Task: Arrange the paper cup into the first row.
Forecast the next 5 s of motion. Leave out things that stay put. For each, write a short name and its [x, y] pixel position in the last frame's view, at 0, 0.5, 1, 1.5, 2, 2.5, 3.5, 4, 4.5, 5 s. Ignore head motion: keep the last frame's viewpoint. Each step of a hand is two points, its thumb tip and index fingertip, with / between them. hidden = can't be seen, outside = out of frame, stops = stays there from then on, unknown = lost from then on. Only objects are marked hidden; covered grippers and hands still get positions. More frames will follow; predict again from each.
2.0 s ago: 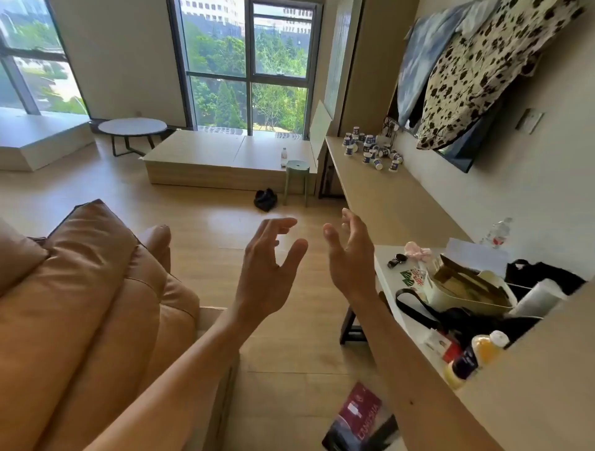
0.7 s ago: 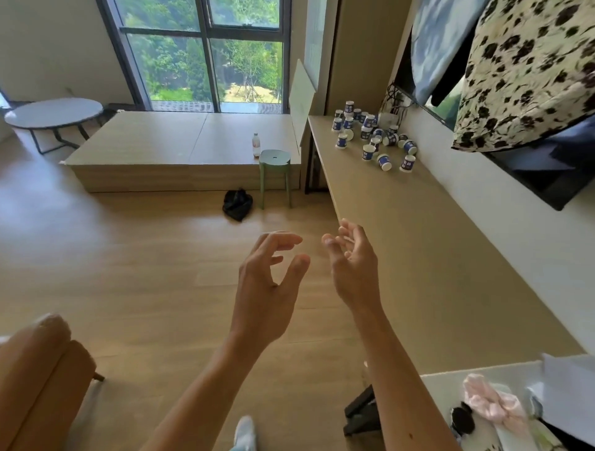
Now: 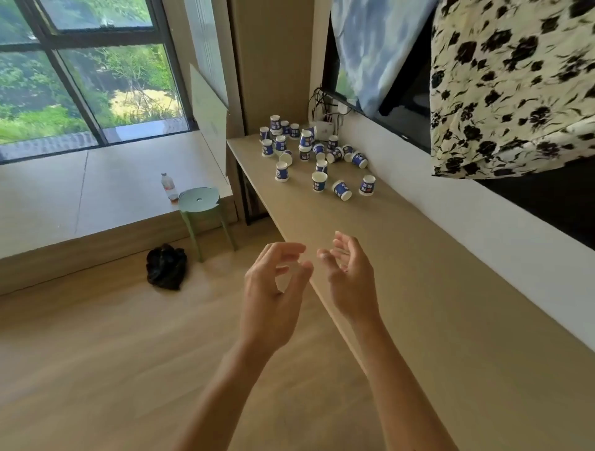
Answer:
blue and white paper cup: [367, 185] [367, 185] [367, 185] [367, 185] [366, 184] [369, 188] [456, 248] [517, 293] [520, 282] [514, 281]
blue and white paper cup: [342, 191] [342, 191] [342, 191] [342, 191] [344, 189] [345, 192] [423, 225] [469, 260] [479, 262] [480, 263]
left hand: [308, 260]/[308, 251] [313, 168]/[314, 165] [342, 156]/[342, 157] [350, 171]/[340, 177] [351, 184]/[334, 187] [350, 192]/[340, 188] [428, 232]/[428, 216] [474, 268]/[477, 249] [484, 269]/[490, 251] [486, 271]/[492, 253]
right hand: [322, 245]/[338, 229] [325, 164]/[337, 158] [349, 154]/[362, 152] [361, 167]/[371, 162] [361, 181]/[370, 172] [367, 188]/[377, 182] [442, 238]/[465, 246] [501, 285]/[525, 290] [504, 277]/[530, 281] [499, 278]/[525, 281]

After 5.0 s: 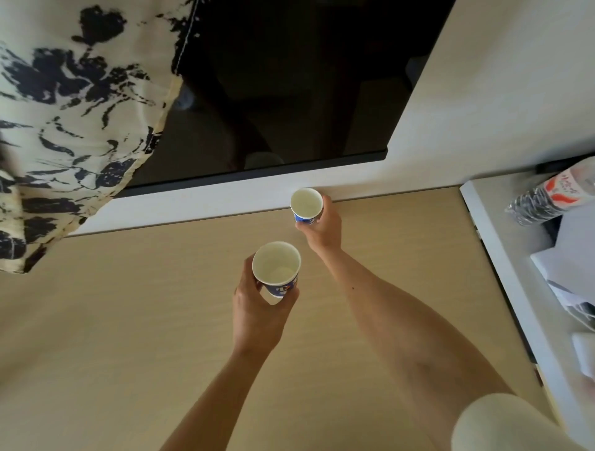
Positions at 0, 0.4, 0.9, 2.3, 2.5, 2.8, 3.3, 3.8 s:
blue and white paper cup: [277, 269] [272, 262] [322, 242] [343, 203] stops
left hand: [297, 287]/[275, 257] [294, 281]/[266, 248] [337, 273]/[315, 230] [299, 280]/[286, 253] [269, 291]/[255, 265] [158, 328]/[137, 305] outside outside
right hand: [296, 223]/[313, 198] [314, 226]/[338, 205] [319, 265]/[326, 229] [345, 232]/[373, 212] [338, 268]/[365, 252] [231, 291]/[258, 259] outside outside

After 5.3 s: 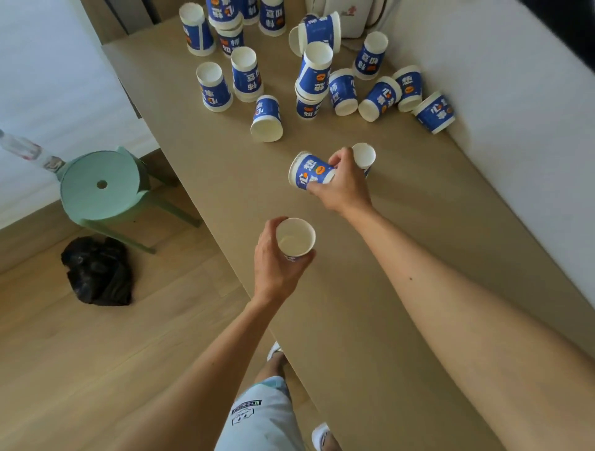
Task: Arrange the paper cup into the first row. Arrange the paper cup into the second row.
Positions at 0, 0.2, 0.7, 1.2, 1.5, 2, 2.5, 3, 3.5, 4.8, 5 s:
blue and white paper cup: [295, 239] [322, 237] [529, 333] outside outside outside outside outside outside outside outside
blue and white paper cup: [313, 173] [386, 194] outside outside outside outside outside outside stops
left hand: [313, 251]/[290, 222] [342, 254]/[322, 220] [560, 380]/[554, 328] outside outside outside outside outside outside outside outside
right hand: [308, 186]/[330, 165] [374, 212]/[396, 188] outside outside outside outside outside outside outside outside outside

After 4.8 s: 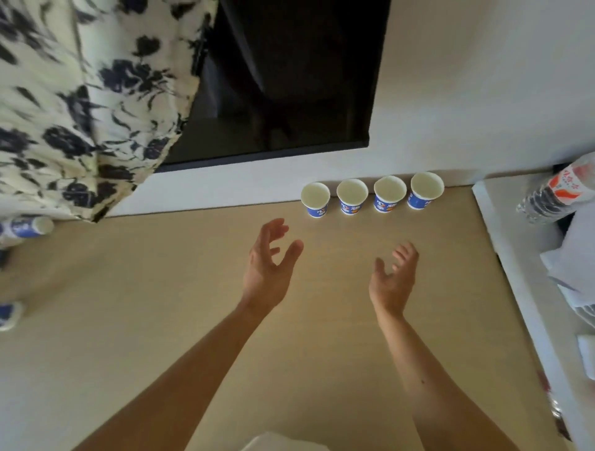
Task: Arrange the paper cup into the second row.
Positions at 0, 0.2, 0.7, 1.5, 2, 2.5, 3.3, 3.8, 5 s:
blue and white paper cup: [8, 315] [8, 315] [8, 315] [8, 315] [1, 311] [7, 311] outside [2, 336] [374, 254]
blue and white paper cup: hidden hidden hidden hidden hidden outside outside outside [469, 215]
left hand: [298, 241]/[285, 221] [233, 256]/[220, 237] outside outside outside outside outside outside [387, 280]/[373, 243]
right hand: [377, 264]/[401, 245] [309, 253]/[328, 229] [71, 319]/[79, 278] outside outside outside/[17, 308] outside outside/[18, 310] [450, 218]/[478, 209]

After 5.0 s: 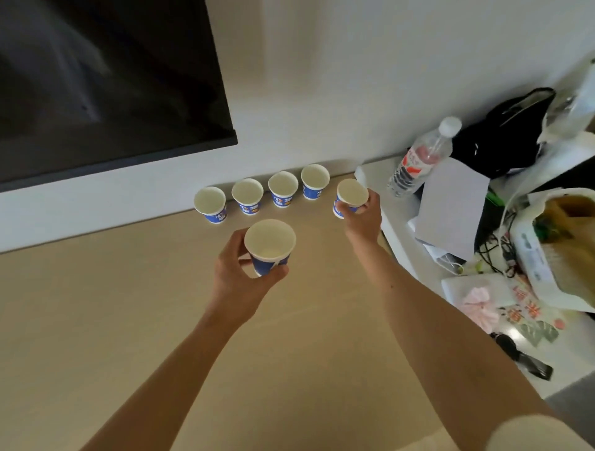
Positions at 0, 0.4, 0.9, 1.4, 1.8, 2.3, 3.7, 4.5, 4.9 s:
blue and white paper cup: [270, 247] [283, 233] [283, 232] [245, 238] [229, 238] [220, 235] [221, 230] stops
blue and white paper cup: [351, 198] [350, 180] [346, 174] stops
left hand: [284, 269]/[266, 237] [297, 255]/[281, 223] [299, 251]/[281, 221] [261, 254]/[236, 231] [238, 266]/[199, 240] [207, 288]/[170, 269] outside outside outside
right hand: [338, 203]/[358, 193] [339, 185]/[358, 176] [337, 184]/[357, 169] [264, 273]/[266, 230] [224, 263]/[233, 235] [218, 254]/[227, 235] outside outside outside

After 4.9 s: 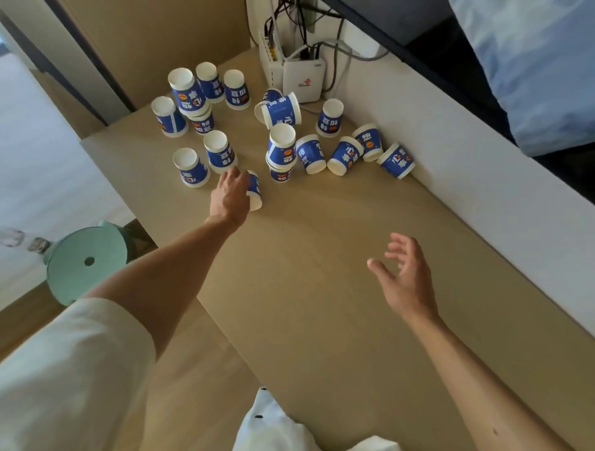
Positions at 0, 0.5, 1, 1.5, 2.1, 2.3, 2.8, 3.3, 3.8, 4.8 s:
blue and white paper cup: [250, 190] [309, 223] [359, 216] [392, 231] outside outside outside outside outside outside
blue and white paper cup: [282, 145] [282, 145] [289, 141] [296, 138] [522, 310] outside outside outside outside outside
left hand: [243, 197]/[244, 182] [295, 210]/[287, 205] [326, 138]/[310, 112] [298, 146]/[290, 117] [548, 366]/[532, 311] outside outside outside outside outside
right hand: [368, 260]/[389, 237] [308, 260]/[331, 206] [331, 233]/[359, 204] [359, 246]/[390, 221] [563, 377]/outside outside outside outside outside outside

